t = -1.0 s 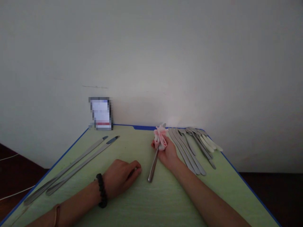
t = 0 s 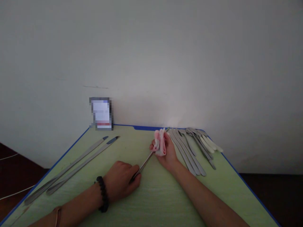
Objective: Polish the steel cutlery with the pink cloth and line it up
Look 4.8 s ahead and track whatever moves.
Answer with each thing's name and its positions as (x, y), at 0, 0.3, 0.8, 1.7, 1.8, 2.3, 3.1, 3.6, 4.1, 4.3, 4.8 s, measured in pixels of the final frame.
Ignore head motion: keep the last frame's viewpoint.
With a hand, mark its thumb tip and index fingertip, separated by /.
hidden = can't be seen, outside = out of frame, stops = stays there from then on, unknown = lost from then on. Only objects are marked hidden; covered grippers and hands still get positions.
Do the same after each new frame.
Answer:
steel table knife: (152, 154) (152, 153) (150, 163) (149, 159) (150, 158) (151, 152) (153, 149) (148, 142) (148, 139) (151, 138) (151, 138)
pink cloth: (160, 142) (157, 142) (163, 141) (168, 139) (168, 139) (159, 141) (158, 138) (146, 143) (143, 149) stops
left hand: (139, 173)/(134, 179) (140, 176)/(134, 181) (139, 186)/(128, 191) (137, 173)/(125, 182) (138, 173)/(125, 182) (140, 169)/(132, 177) (142, 173)/(142, 177) (141, 166)/(137, 174) (140, 166)/(138, 174) (140, 166)/(140, 173) (143, 168)/(138, 174)
right hand: (163, 131)/(158, 138) (161, 131)/(154, 138) (167, 130)/(164, 132) (172, 129)/(168, 134) (172, 129)/(168, 133) (164, 130)/(155, 136) (157, 136)/(156, 136) (143, 145)/(145, 146) (140, 152)/(141, 149) stops

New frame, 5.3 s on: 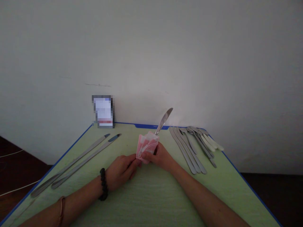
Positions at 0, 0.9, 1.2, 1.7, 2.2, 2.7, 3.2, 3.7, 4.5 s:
steel table knife: (155, 135) (154, 135) (154, 134) (154, 134) (155, 135) (153, 140) (149, 145) (141, 154) (141, 156)
pink cloth: (147, 146) (148, 145) (147, 145) (147, 145) (147, 146) (151, 141) (150, 142) (150, 143) (157, 136)
left hand: (140, 159)/(139, 168) (141, 162)/(139, 169) (141, 161)/(139, 169) (141, 162)/(139, 169) (141, 161)/(139, 168) (140, 163)/(132, 176) (142, 167)/(131, 178) (139, 152)/(140, 165) (139, 153)/(140, 169)
right hand: (141, 154)/(145, 153) (140, 153)/(143, 154) (138, 157)/(141, 153) (140, 152)/(145, 155) (139, 155)/(142, 154) (146, 143)/(146, 149) (145, 143)/(147, 149) (145, 147)/(144, 149) (154, 136)/(152, 139)

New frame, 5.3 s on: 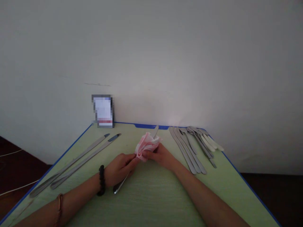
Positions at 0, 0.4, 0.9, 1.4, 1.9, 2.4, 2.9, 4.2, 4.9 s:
steel table knife: (139, 156) (138, 161) (135, 169) (136, 170) (136, 172) (136, 170) (136, 172) (138, 168) (137, 169)
pink cloth: (147, 146) (156, 136) (150, 141) (152, 139) stops
left hand: (142, 158)/(134, 169) (143, 164)/(130, 172) (138, 171)/(129, 175) (141, 172)/(129, 177) (142, 175)/(134, 175) (141, 171)/(133, 175) (140, 174)/(133, 176) (138, 173)/(134, 176) (138, 172)/(131, 179)
right hand: (142, 154)/(142, 154) (153, 137)/(150, 141) (145, 146)/(144, 150) (148, 141)/(146, 145) (149, 140)/(147, 145) (148, 140)/(146, 144) (148, 140)/(146, 145) (149, 140)/(148, 144) (148, 140)/(145, 146)

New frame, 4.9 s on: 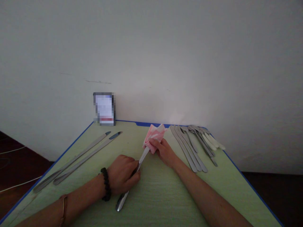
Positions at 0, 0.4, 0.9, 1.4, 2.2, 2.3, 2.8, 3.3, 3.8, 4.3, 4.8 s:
steel table knife: (138, 167) (137, 164) (137, 163) (152, 147) (149, 145) (150, 142) (150, 147) (149, 143) (150, 142) (155, 140) (154, 141)
pink cloth: (154, 137) (148, 144) (147, 143) (163, 133) (154, 138) (153, 140) (157, 137) (150, 145) (152, 138) (157, 136) (156, 138)
left hand: (139, 170)/(132, 177) (139, 164)/(132, 175) (139, 165)/(130, 174) (139, 173)/(133, 177) (143, 165)/(137, 171) (142, 162)/(137, 169) (142, 167)/(135, 174) (141, 158)/(138, 166) (144, 153)/(139, 163) (150, 152)/(144, 162) (150, 155)/(143, 165)
right hand: (149, 138)/(146, 145) (143, 149)/(146, 154) (143, 148)/(147, 154) (158, 131)/(160, 137) (149, 142)/(149, 145) (146, 146)/(147, 148) (152, 137)/(152, 141) (144, 154)/(143, 151) (154, 137)/(150, 138) (158, 135)/(154, 135) (157, 135)/(152, 138)

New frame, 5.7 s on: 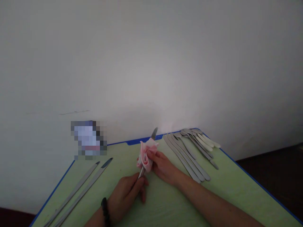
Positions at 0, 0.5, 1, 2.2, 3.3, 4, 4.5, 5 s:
steel table knife: (145, 163) (145, 162) (145, 163) (145, 172) (145, 173) (144, 176) stops
left hand: (144, 177)/(147, 189) (146, 178)/(145, 187) (146, 179)/(143, 190) (146, 182)/(138, 197) (147, 184)/(140, 196) (147, 183)/(140, 194) (147, 181)/(143, 191) (146, 183)/(141, 192)
right hand: (148, 151)/(143, 155) (147, 156)/(146, 156) (146, 156)/(147, 156) (153, 143)/(144, 153) (148, 148)/(145, 156) (148, 148)/(144, 156) (148, 148)/(144, 155) (144, 155)/(142, 161)

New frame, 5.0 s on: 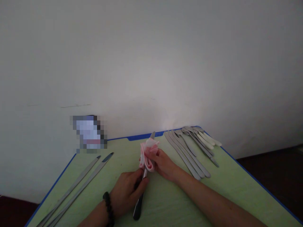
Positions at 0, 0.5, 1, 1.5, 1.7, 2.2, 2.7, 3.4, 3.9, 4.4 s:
steel table knife: (145, 173) (144, 176) (143, 180) (141, 182) (142, 182) (142, 187) (140, 184) (145, 165) (152, 160) (150, 158)
pink cloth: (149, 154) (148, 155) (149, 154) (148, 154) (150, 152) (158, 144) (154, 148) (151, 151) (158, 148) (152, 153)
left hand: (147, 178)/(141, 186) (145, 183)/(137, 192) (147, 181)/(138, 191) (146, 181)/(138, 191) (146, 183)/(136, 192) (147, 188)/(135, 197) (147, 182)/(136, 197) (146, 169)/(139, 185) (149, 181)/(140, 188) (146, 173)/(143, 181)
right hand: (146, 150)/(143, 157) (147, 149)/(142, 159) (148, 148)/(143, 157) (148, 147)/(144, 156) (150, 145)/(145, 152) (158, 136)/(154, 139) (153, 142)/(148, 146) (150, 146)/(146, 150) (156, 142)/(155, 142) (150, 148)/(148, 151)

